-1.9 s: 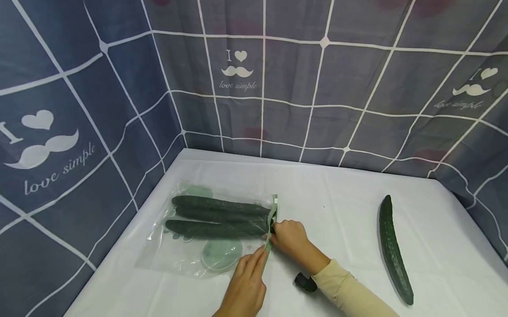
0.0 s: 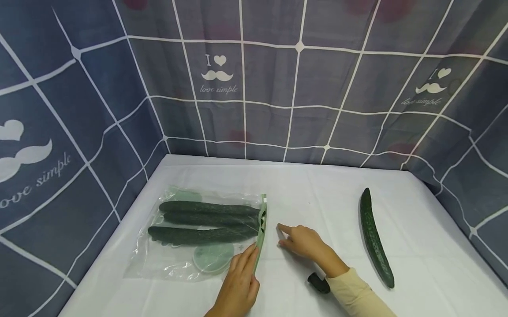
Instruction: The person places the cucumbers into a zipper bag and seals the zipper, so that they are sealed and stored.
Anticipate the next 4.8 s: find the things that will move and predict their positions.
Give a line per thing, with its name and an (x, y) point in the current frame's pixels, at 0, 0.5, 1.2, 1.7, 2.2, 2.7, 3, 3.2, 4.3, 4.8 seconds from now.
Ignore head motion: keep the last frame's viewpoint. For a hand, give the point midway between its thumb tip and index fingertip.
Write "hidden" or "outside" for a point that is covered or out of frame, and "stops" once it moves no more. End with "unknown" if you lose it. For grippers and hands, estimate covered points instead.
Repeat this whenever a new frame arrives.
long green cucumber: (372, 239) (372, 239) (370, 229) (378, 228) (343, 232) (331, 246) (324, 246) (324, 247) (323, 245) (322, 250)
right hand: (278, 237) (348, 241) (380, 261) (395, 255) (369, 253) (362, 263) (356, 264) stops

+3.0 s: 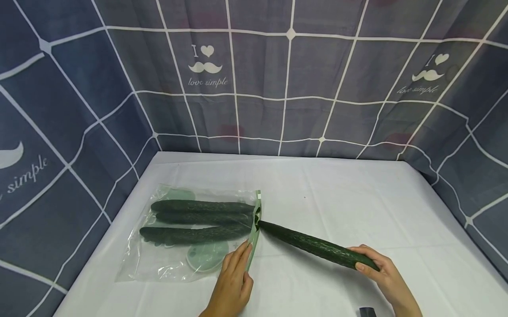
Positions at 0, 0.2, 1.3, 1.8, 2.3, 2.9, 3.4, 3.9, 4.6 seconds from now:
long green cucumber: (318, 247) (318, 248) (317, 246) (316, 251) (315, 258) (297, 242) (245, 233) (228, 231) (229, 232)
right hand: (352, 260) (351, 260) (353, 259) (354, 262) (361, 266) (343, 249) (286, 234) (266, 234) (264, 237)

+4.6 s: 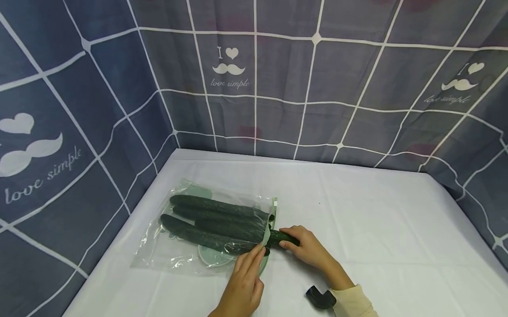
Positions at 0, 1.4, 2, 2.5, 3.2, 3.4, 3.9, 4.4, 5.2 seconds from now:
long green cucumber: (245, 232) (248, 234) (244, 232) (237, 233) (231, 232) (229, 231) (229, 232) (227, 230) (220, 228)
right hand: (278, 240) (289, 244) (283, 245) (275, 251) (270, 251) (267, 248) (268, 252) (267, 250) (271, 248)

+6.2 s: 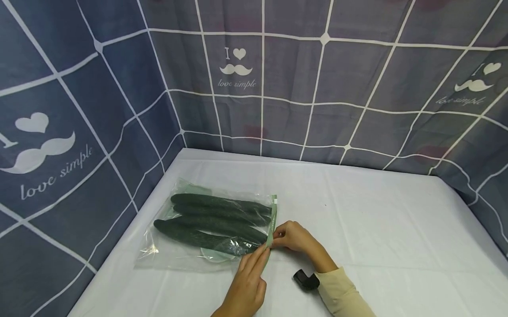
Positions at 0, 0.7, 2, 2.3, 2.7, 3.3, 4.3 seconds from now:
left hand: (261, 266) (261, 265) (264, 265) (268, 265) (271, 272) (277, 290) (276, 194)
right hand: (270, 248) (271, 246) (275, 242) (279, 235) (282, 212) (276, 200) (275, 201)

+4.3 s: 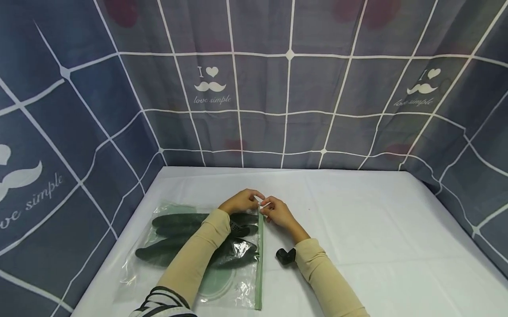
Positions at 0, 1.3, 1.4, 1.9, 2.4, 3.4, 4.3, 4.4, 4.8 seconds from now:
clear zipper bag with green seal: (194, 253) (196, 249) (196, 248) (197, 246) stops
right hand: (259, 210) (259, 218) (259, 219) (260, 226) (260, 234) (261, 252) (261, 262) (261, 264) (261, 267)

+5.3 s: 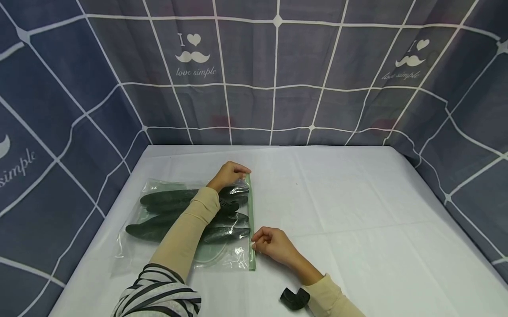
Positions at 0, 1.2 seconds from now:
right hand: (251, 248) (252, 268)

